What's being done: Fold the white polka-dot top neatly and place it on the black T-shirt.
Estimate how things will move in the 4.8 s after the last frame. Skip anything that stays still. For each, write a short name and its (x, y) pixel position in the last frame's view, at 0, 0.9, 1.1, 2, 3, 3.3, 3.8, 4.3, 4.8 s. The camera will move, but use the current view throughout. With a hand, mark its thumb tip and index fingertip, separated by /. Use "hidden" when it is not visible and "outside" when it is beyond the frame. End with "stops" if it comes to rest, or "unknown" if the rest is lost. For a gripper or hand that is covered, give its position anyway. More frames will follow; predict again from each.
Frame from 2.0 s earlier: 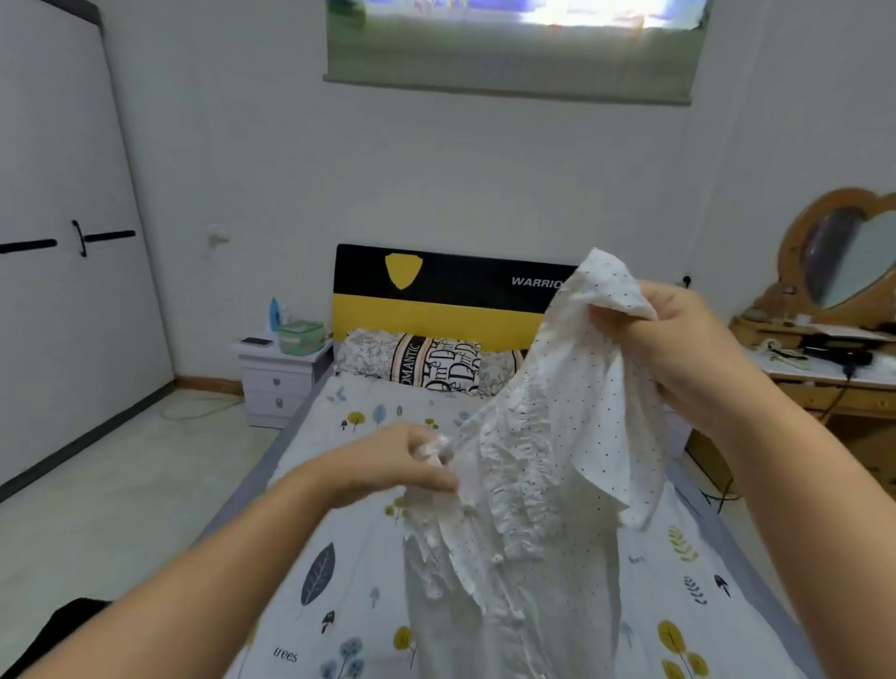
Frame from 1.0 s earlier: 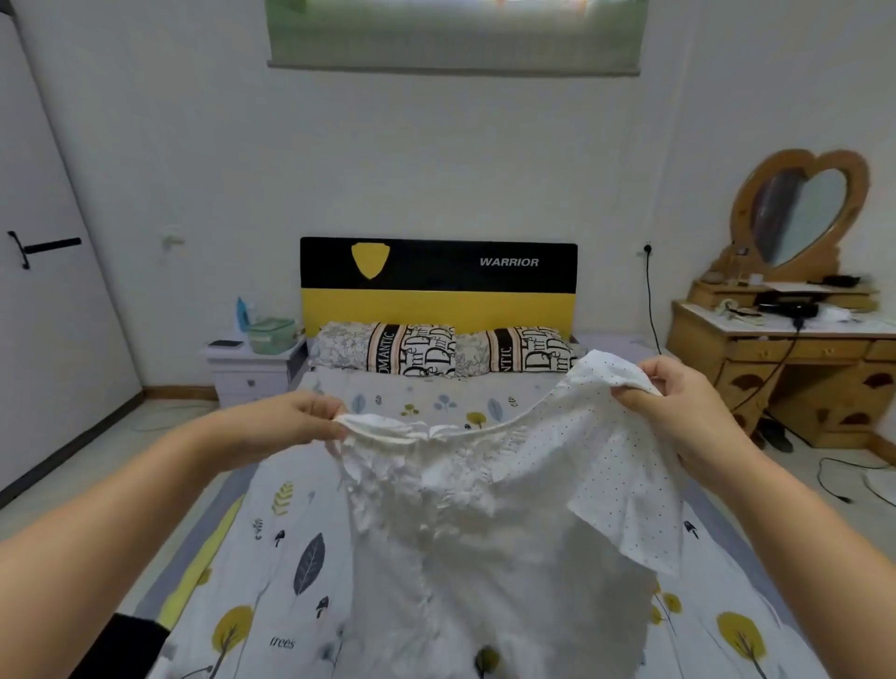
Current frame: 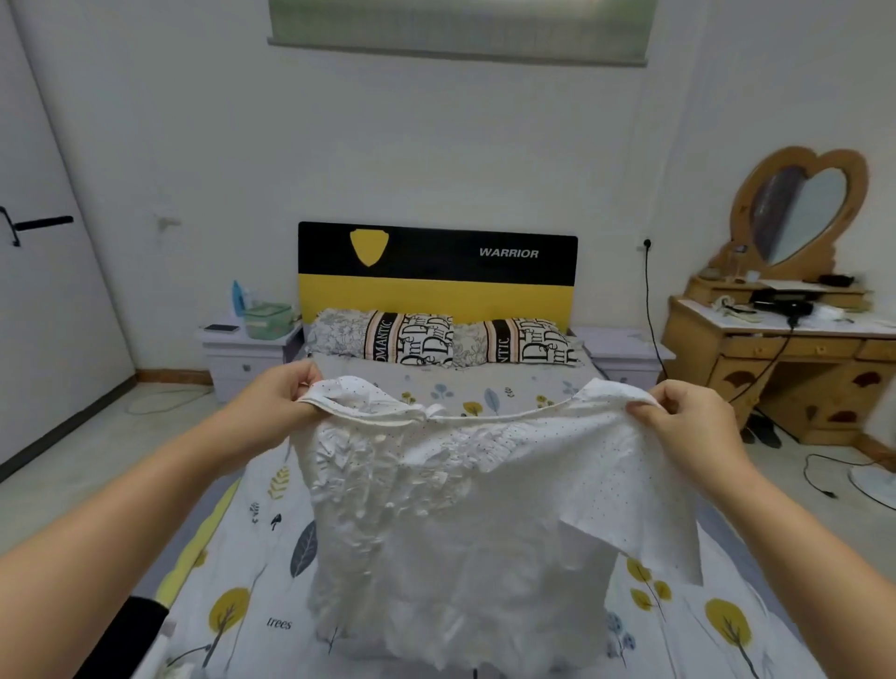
white polka-dot top: (476, 525) (519, 568) (533, 560) (475, 559) (462, 640) outside (442, 657) (436, 671) (436, 672)
left hand: (335, 407)/(323, 405) (382, 488)/(385, 471) (375, 519)/(369, 526) (382, 410)/(360, 445) (345, 465)/(322, 482) (345, 560)/(339, 570) (361, 549)/(358, 558) (381, 560)/(370, 539) (379, 588)/(368, 571)
right hand: (629, 397)/(632, 415) (603, 382)/(582, 395) (623, 366)/(597, 373) (623, 428)/(607, 438) (612, 466)/(606, 485) (568, 560)/(558, 571) (530, 548)/(532, 562) (489, 564)/(501, 538) (508, 580)/(513, 560)

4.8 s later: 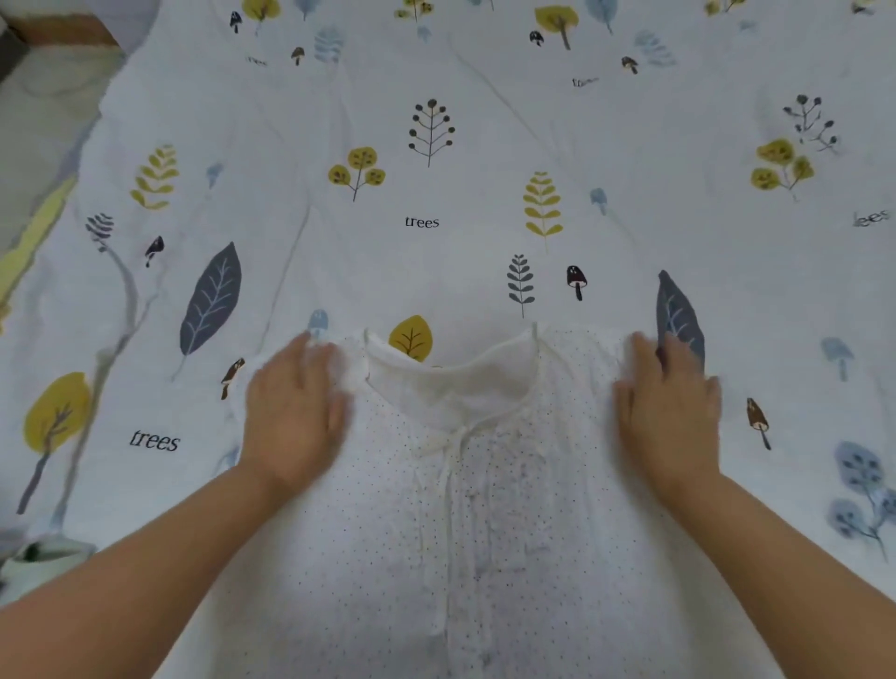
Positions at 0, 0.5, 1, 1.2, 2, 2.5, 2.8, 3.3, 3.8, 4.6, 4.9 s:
white polka-dot top: (462, 546) (462, 549) (467, 564) (465, 559) (475, 520) (477, 540) (479, 574) (484, 603) (485, 647) (480, 613) (481, 593)
left hand: (343, 389)/(322, 351) (265, 396)/(244, 404) (367, 376)/(378, 397) (325, 371)/(307, 370) (409, 370)/(398, 317) (394, 425)/(388, 370) (362, 573)/(378, 512) outside/(183, 678) outside (474, 554)/(478, 534) (578, 486)/(557, 450)
right hand: (625, 380)/(641, 338) (659, 390)/(674, 405) (541, 419)/(541, 400) (590, 375)/(606, 356) (538, 368)/(566, 318) (569, 416)/(582, 361) (609, 595)/(622, 522) outside outside outside/(518, 642) outside

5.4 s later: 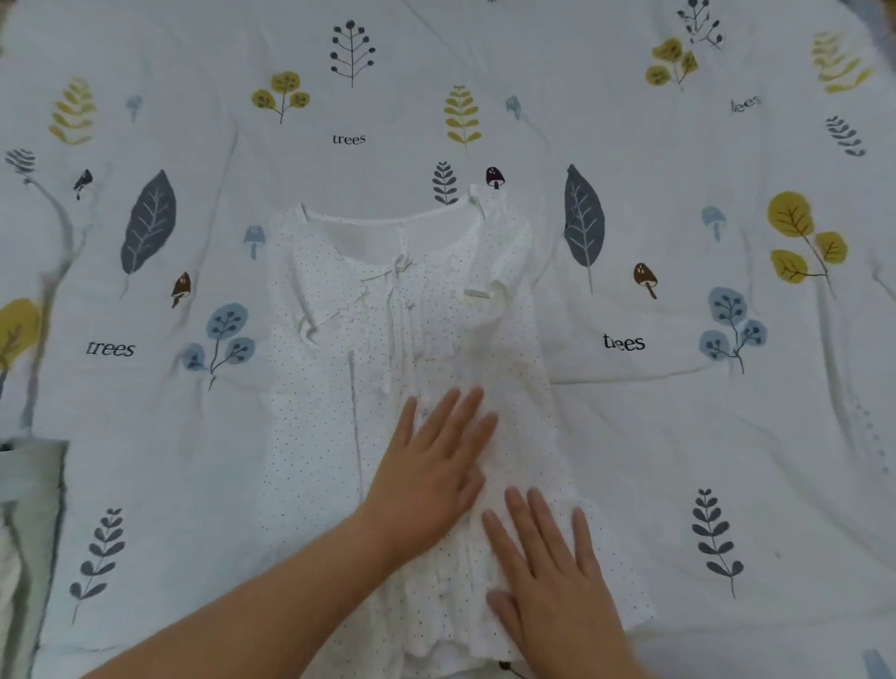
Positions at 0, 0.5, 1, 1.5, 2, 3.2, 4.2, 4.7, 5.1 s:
white polka-dot top: (413, 437) (415, 447) (413, 448) (387, 332) (406, 296) (412, 403) (290, 410) (312, 413) (311, 412)
left hand: (477, 467)/(482, 410) (228, 572)/(281, 503) (265, 615)/(297, 634) (250, 274)/(277, 277) (280, 261)/(262, 268) (289, 439)/(265, 429) (239, 375)/(264, 388) (250, 348)/(230, 338) (228, 342)/(217, 369)
right hand: (493, 586)/(499, 499) (619, 572)/(566, 486) (573, 586)/(551, 562) (522, 260)/(521, 307) (506, 255)/(525, 247) (549, 421)/(560, 440) (305, 434)/(308, 397) (354, 402)/(384, 378) (350, 377)/(366, 389)

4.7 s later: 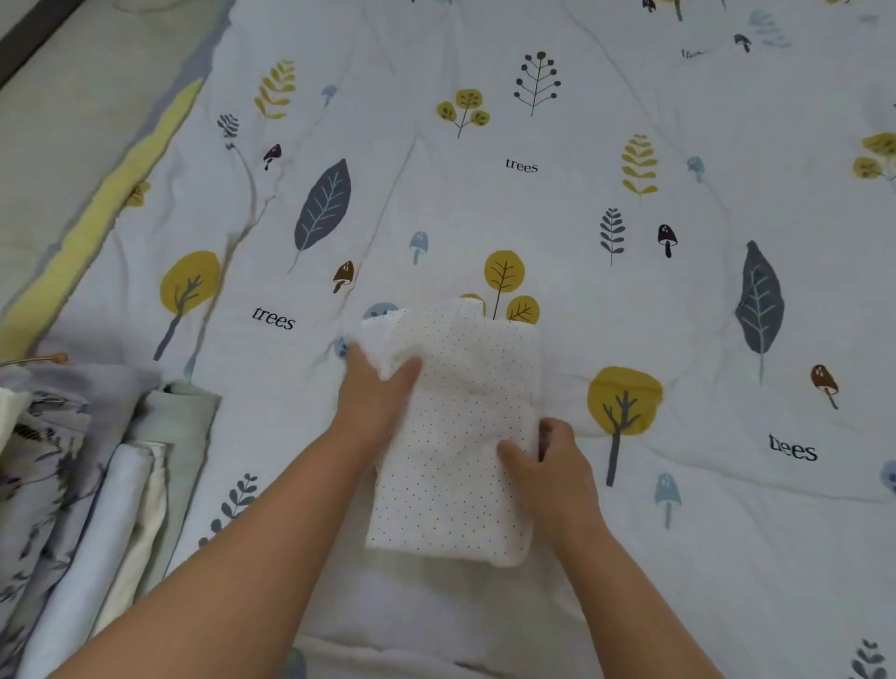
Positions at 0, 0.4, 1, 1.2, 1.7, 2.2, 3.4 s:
white polka-dot top: (454, 434) (452, 432) (446, 478) (433, 522) hidden hidden hidden
left hand: (413, 355)/(388, 338) (390, 343)/(361, 363) (412, 419)/(397, 362) (376, 428)/(360, 355) unknown
right hand: (501, 437)/(526, 417) (504, 411)/(512, 425) (499, 452)/(518, 430) (511, 488)/(543, 459) unknown

